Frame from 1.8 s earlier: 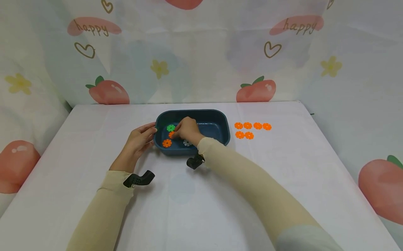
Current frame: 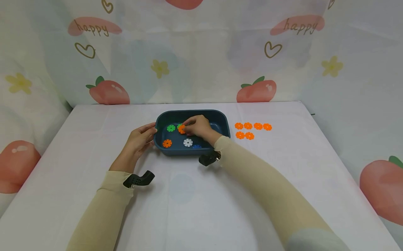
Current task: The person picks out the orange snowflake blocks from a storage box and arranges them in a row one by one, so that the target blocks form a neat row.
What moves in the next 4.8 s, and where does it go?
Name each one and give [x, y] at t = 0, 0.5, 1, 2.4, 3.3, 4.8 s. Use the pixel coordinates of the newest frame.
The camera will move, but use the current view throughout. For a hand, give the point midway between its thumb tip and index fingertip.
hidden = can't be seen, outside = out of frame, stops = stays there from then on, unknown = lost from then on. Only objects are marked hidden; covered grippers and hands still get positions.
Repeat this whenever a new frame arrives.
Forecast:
orange snowflake block: [182, 129] [193, 124] [201, 122] [225, 122] [246, 124] [259, 134]
right hand: [191, 128] [201, 123] [209, 121] [235, 120] [253, 121] [267, 131]

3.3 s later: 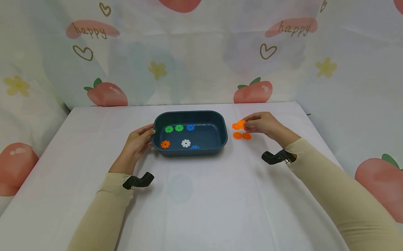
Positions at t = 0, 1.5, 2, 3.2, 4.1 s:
orange snowflake block: [242, 124] [256, 134] [257, 135] hidden [256, 135]
right hand: [250, 122] [264, 131] [265, 133] [212, 124] [175, 137]

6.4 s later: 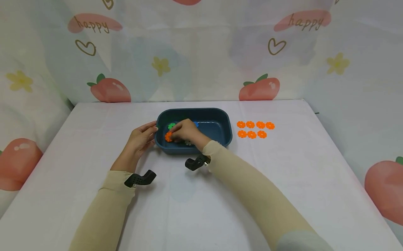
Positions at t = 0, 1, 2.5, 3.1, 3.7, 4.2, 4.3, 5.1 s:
orange snowflake block: [169, 137] [186, 130] [211, 121] [225, 117] [237, 119] [249, 122] [252, 123] [271, 127]
right hand: [177, 135] [196, 129] [221, 118] [235, 115] [247, 115] [258, 119] [261, 119] [281, 124]

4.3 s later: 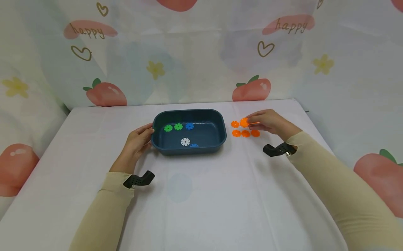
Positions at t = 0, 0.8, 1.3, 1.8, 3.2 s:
orange snowflake block: [245, 122] [263, 126] [265, 131] stops
right hand: [254, 118] [273, 123] [274, 127] stops

